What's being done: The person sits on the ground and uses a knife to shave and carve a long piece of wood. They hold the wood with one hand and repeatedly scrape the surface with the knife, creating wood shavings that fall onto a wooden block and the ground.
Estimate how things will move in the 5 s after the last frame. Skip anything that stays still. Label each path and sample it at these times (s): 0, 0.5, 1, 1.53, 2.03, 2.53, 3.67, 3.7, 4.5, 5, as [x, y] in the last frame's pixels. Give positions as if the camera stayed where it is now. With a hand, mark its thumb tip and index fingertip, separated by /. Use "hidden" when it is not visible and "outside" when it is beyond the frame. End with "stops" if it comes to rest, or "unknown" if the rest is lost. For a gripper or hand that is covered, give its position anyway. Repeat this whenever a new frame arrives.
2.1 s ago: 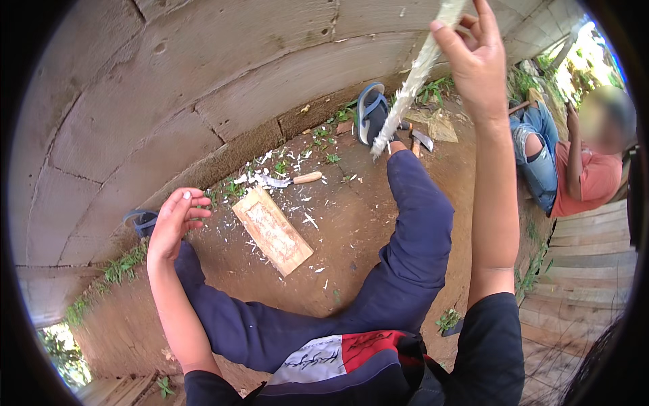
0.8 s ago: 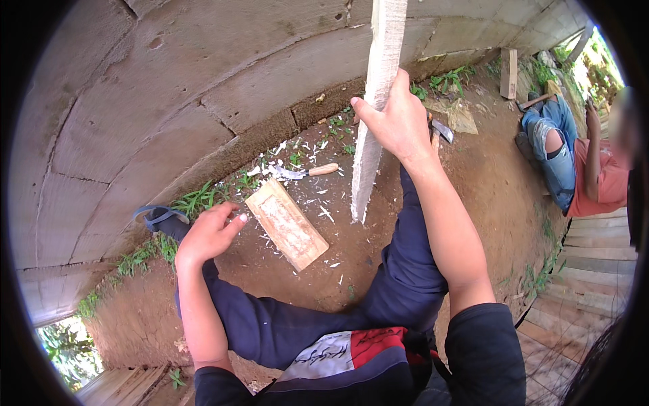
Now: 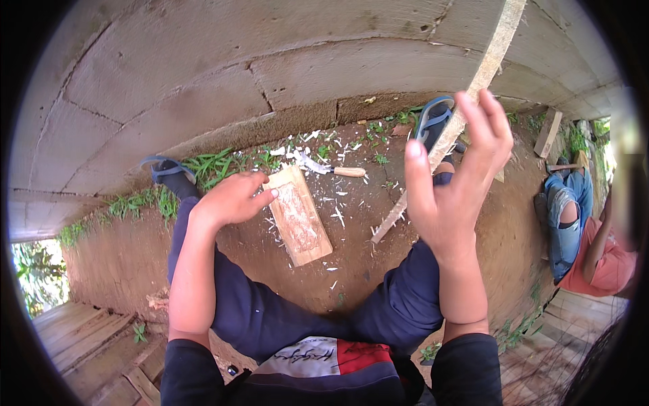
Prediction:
left hand: [273, 195]/[264, 185] [289, 199]/[275, 195] [304, 222]/[291, 211] [298, 234]/[293, 222] [297, 229]/[290, 215] [296, 228]/[289, 215] [295, 228]/[288, 218] [294, 227]/[288, 219] [313, 229]/[302, 216] [313, 228]/[301, 215]
right hand: [420, 145]/[456, 97] [321, 330]/[288, 320] [308, 285]/[282, 248] [320, 267]/[308, 225] [329, 257]/[317, 212] [329, 255]/[312, 206] [326, 256]/[306, 208] [326, 258]/[305, 210] [466, 243]/[477, 265] [336, 257]/[345, 239]

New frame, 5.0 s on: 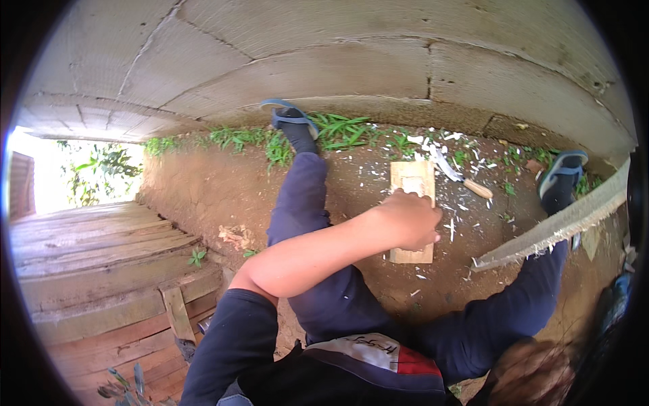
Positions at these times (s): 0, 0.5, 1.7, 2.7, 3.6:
long pale wooden stick: [568, 223] [568, 223] [568, 223] [568, 223] [541, 165]
left hand: [435, 238]/[426, 219] [424, 235]/[421, 217] [419, 232]/[417, 216] [428, 230]/[417, 213] [451, 230]/[461, 161]
right hand: [476, 298]/[493, 285] [434, 303]/[442, 253] [445, 288]/[450, 238] [609, 205]/[632, 185] [574, 128]/[569, 78]

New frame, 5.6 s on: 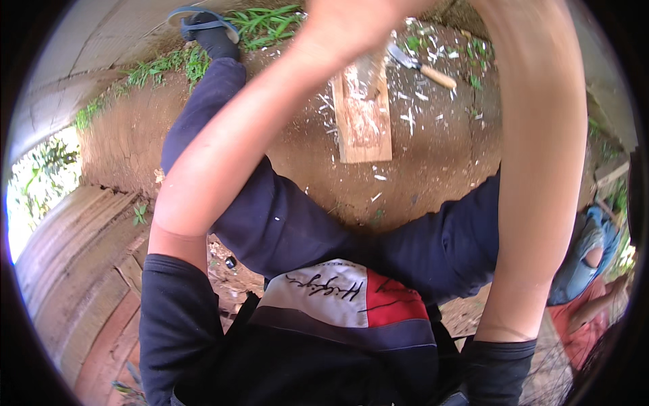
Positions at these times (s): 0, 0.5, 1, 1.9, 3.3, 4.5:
long pale wooden stick: [365, 69] [368, 30] [342, 29] [314, 29] [321, 36] [313, 32]
curved knife with wooden handle: [419, 67] [419, 67] [419, 67] [389, 74] [365, 142] [391, 123]

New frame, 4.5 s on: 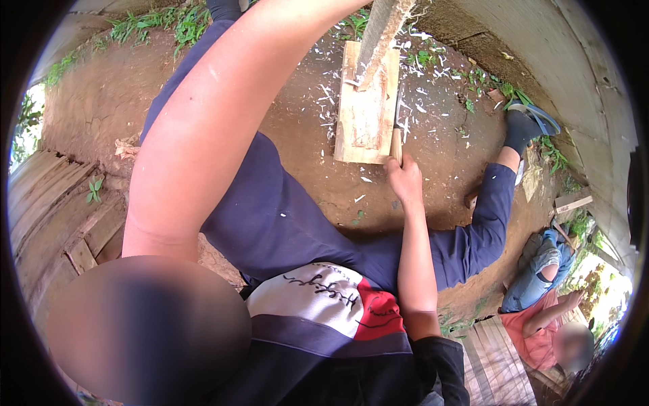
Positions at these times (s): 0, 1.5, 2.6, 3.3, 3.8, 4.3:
long pale wooden stick: [388, 18] [397, 13] [388, 22] [393, 25] [385, 41] [379, 33]
curved knife with wooden handle: [396, 127] [397, 148] [402, 127] [401, 123] [458, 133] [564, 217]
right hand: [392, 159]/[397, 162] [390, 175]/[400, 177] [391, 156]/[392, 165] [382, 147]/[384, 138] [396, 152]/[391, 139] [512, 184]/[507, 138]

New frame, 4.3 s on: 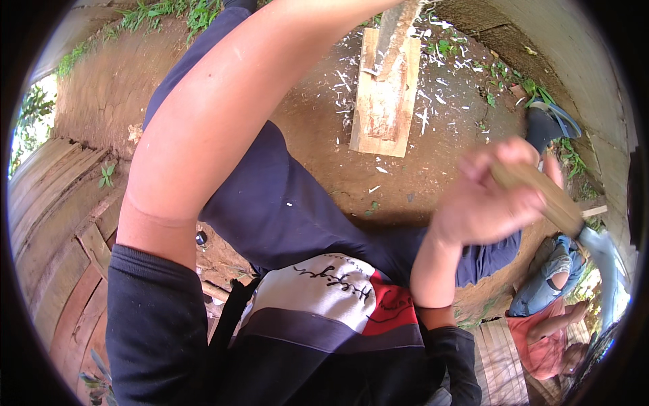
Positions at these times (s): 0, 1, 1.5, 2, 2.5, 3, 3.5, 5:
long pale wooden stick: [400, 18] [395, 18] [398, 16] [400, 15] outside [263, 171] [260, 181] [275, 202]
curved knife with wooden handle: [582, 231] [559, 149] [503, 96] [404, 86] [368, 96] [335, 127] [332, 143] [377, 146]
right hand: [534, 190]/[532, 139] [500, 178]/[481, 133] [505, 149]/[459, 119] [398, 120]/[376, 129] [366, 139]/[373, 126] [346, 151]/[354, 154] [346, 175]/[357, 172] [378, 167]/[381, 164]

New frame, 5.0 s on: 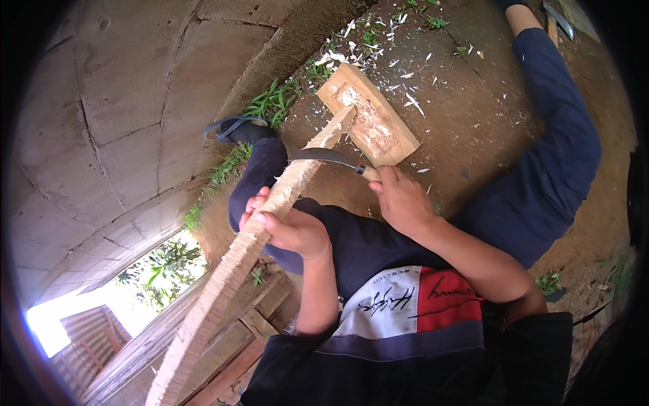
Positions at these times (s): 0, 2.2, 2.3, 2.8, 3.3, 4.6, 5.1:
long pale wooden stick: [248, 244] [248, 254] [245, 255] [241, 261] [290, 261] [267, 263] [268, 269]
curved knife with wooden handle: [360, 170] [336, 201] [359, 170] [345, 187] [341, 201] [361, 185] [375, 172]
left hand: [259, 212]/[250, 205] [263, 218]/[258, 209] [259, 221]/[254, 209] [272, 219]/[255, 210] [306, 246]/[260, 223] [266, 273]/[263, 244] [270, 276]/[265, 244]
right hand: [371, 183]/[382, 177] [347, 215]/[351, 204] [366, 184]/[373, 180] [353, 203]/[356, 189] [360, 198]/[364, 190] [369, 193]/[377, 186] [380, 183]/[382, 163]

